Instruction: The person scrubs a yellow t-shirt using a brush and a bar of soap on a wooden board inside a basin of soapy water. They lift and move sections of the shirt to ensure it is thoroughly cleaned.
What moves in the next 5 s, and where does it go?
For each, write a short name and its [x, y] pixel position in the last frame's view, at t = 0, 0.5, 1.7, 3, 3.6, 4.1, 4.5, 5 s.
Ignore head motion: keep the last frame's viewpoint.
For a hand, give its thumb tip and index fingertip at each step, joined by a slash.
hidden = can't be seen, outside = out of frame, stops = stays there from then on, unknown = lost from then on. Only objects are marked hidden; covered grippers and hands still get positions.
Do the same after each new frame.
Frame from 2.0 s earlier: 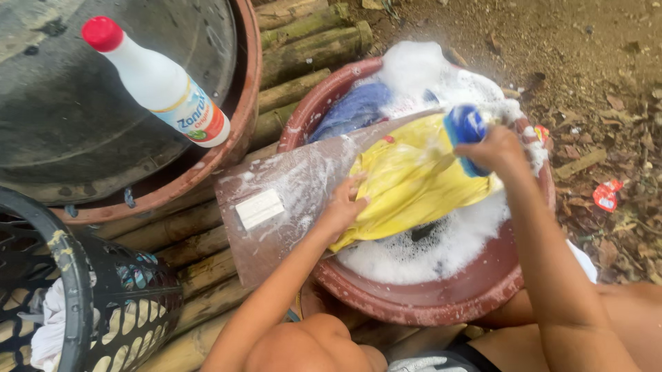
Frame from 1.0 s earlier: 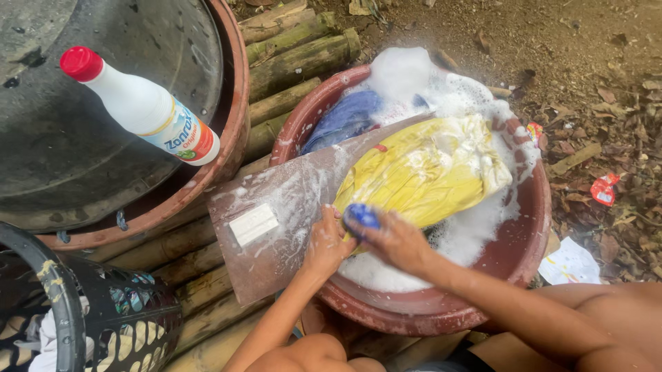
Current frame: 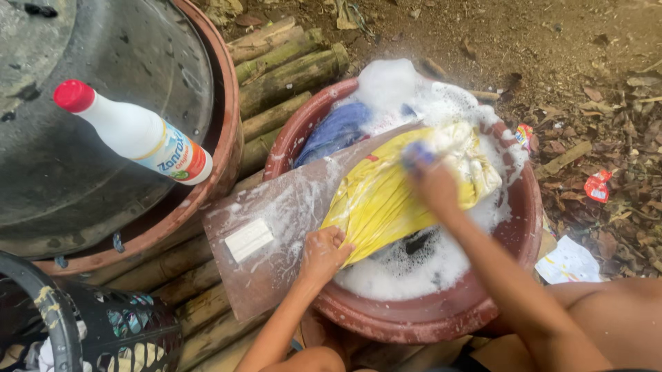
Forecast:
yellow t-shirt: [398, 193] [405, 196] [416, 208] [396, 201] [406, 190] [396, 202] [402, 187] [409, 203]
blue scrub brush: [418, 158] [454, 146] [477, 125] [421, 133] [330, 210] [389, 176] [395, 196] [372, 158]
left hand: [350, 244]/[340, 240] [362, 230]/[358, 229] [376, 246]/[361, 209] [331, 245]/[311, 214] [325, 243]/[307, 221] [327, 247]/[310, 226] [327, 247]/[313, 227] [352, 219]/[355, 209]
right hand: [400, 181]/[399, 163] [446, 144]/[450, 141] [468, 140]/[478, 119] [396, 153]/[397, 144] [339, 226]/[330, 203] [380, 193]/[377, 174] [392, 209]/[386, 191] [369, 165]/[382, 146]

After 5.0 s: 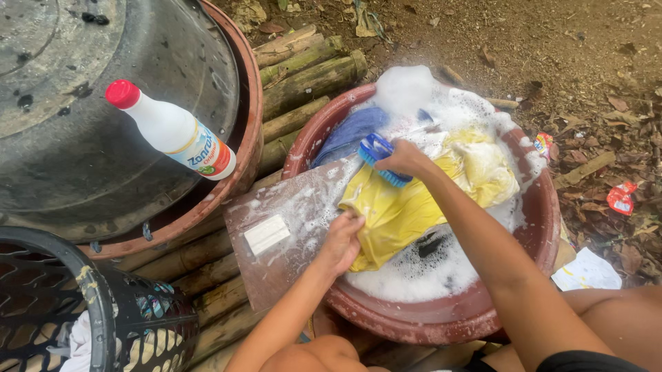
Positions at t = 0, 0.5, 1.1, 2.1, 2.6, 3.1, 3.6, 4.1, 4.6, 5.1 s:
yellow t-shirt: [419, 202] [418, 195] [375, 91] [383, 153] [376, 154] stops
blue scrub brush: [383, 158] [458, 185] [484, 23] [381, 211] [458, 172] [437, 183] [490, 214] [407, 205] [377, 207] [431, 142]
left hand: [362, 215]/[366, 206] [403, 205]/[409, 208] [330, 46]/[347, 47] [367, 225]/[360, 224] [363, 230]/[355, 230] [362, 234]/[355, 234] [372, 221]/[361, 224] [361, 226]/[353, 213] [355, 230]/[347, 214] [355, 233]/[351, 222]
right hand: [380, 164]/[393, 147] [448, 180]/[456, 179] [465, 24]/[475, 11] [391, 221]/[391, 204] [439, 188]/[442, 172] [419, 203]/[421, 185] [484, 210]/[512, 202] [405, 221]/[413, 195] [390, 208]/[385, 188] [414, 161]/[414, 147]

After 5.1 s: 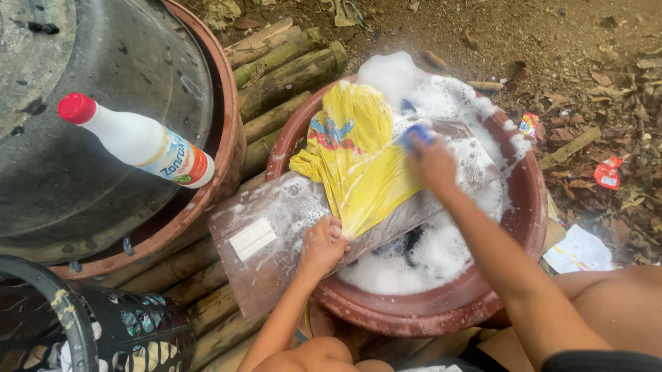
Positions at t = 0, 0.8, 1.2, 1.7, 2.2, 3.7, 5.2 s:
yellow t-shirt: [360, 157] [353, 154] [328, 165] [334, 86] [398, 158] [385, 161] [390, 171]
blue scrub brush: [417, 139] [396, 199] [391, 125] outside [340, 218] [336, 193] [453, 136]
left hand: [344, 237]/[340, 226] [340, 218]/[344, 213] [308, 236]/[298, 189] [233, 128]/[248, 95] [316, 239]/[314, 230] [294, 251]/[288, 244] [330, 235]/[328, 238]
right hand: [401, 160]/[400, 145] [397, 210]/[392, 194] [385, 137]/[389, 129] outside [369, 219]/[356, 202] [348, 210]/[331, 196] [450, 138]/[475, 121]

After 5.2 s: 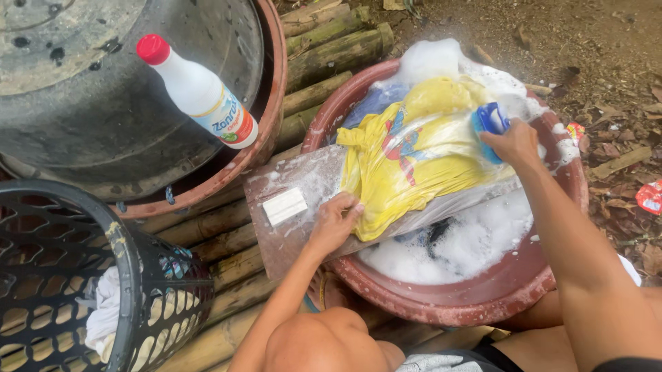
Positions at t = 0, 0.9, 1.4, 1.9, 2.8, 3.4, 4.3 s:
yellow t-shirt: [424, 155] [434, 159] [432, 159] [430, 158] [441, 162] [441, 167] [430, 165]
blue scrub brush: [490, 130] [378, 151] [350, 214] [392, 181] [396, 208] [458, 249] [482, 146]
left hand: [358, 207]/[355, 210] [339, 234]/[331, 242] [340, 234]/[331, 243] [340, 234]/[331, 243] [351, 229]/[339, 241] [369, 187]/[372, 187] [365, 211]/[359, 213]
right hand: [487, 132]/[516, 118] [380, 178]/[368, 159] [369, 215]/[353, 200] [401, 200]/[397, 189] [411, 209]/[412, 197] [468, 260]/[461, 245] [456, 173]/[457, 164]

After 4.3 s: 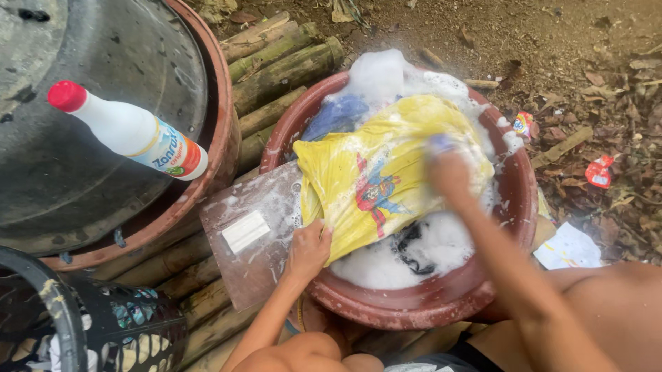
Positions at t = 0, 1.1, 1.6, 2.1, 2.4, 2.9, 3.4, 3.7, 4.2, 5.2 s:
yellow t-shirt: [388, 174] [392, 168] [383, 170] [391, 170] [398, 161] [397, 163] [397, 162] [400, 165] [403, 164] [395, 166]
blue scrub brush: [441, 146] [451, 122] [449, 125] [424, 120] [324, 205] [345, 206] [378, 188] [358, 191] [323, 187] [511, 147]
left hand: [329, 228]/[324, 232] [333, 180]/[341, 173] [331, 211]/[324, 198] [323, 231]/[322, 233] [324, 228]/[319, 237] [326, 229]/[322, 237] [327, 233]/[321, 243] [329, 230]/[324, 240] [331, 232]/[325, 242] [332, 225]/[326, 230]
right hand: [420, 175]/[420, 166] [445, 120]/[457, 108] [440, 129]/[452, 127] [407, 140]/[405, 126] [345, 213]/[337, 200] [362, 212]/[352, 197] [386, 207]/[377, 192] [375, 200]/[367, 182] [342, 196]/[331, 181] [503, 143]/[503, 139]

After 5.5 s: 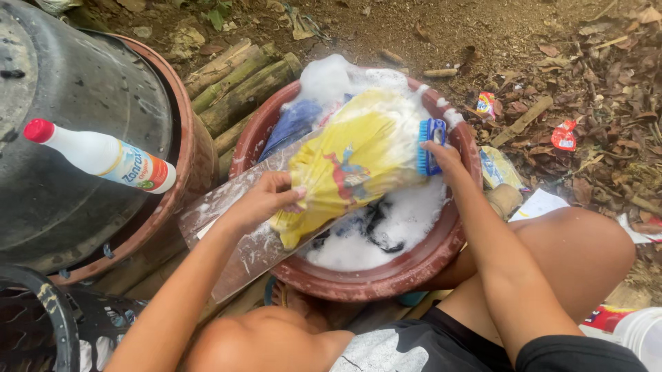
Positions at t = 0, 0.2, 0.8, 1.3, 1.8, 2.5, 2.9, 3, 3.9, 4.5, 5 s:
yellow t-shirt: [357, 160] [382, 165] [382, 229] [381, 230] [376, 243] [395, 184] [433, 217] [427, 218] [323, 177] [338, 164] [341, 170]
blue scrub brush: [430, 146] [435, 151] [446, 159] [466, 173] [470, 181] [470, 150] [623, 110] [635, 101] [353, 110] [298, 203] [302, 201]
left hand: [306, 195]/[311, 194] [351, 224]/[358, 222] [420, 176]/[422, 146] [427, 172]/[419, 179] [424, 204]/[415, 199] [462, 159]/[445, 165] [331, 308]/[340, 272] [314, 316]/[321, 284] [269, 210]/[265, 210] stops
right hand: [423, 145]/[425, 147] [427, 148]/[427, 150] [472, 167]/[425, 141] [496, 182]/[450, 118] [500, 201]/[440, 152] [490, 150]/[458, 128] [624, 133]/[599, 89] [635, 131]/[610, 83] [341, 142]/[341, 132] [317, 205]/[307, 192] [318, 201]/[312, 192]

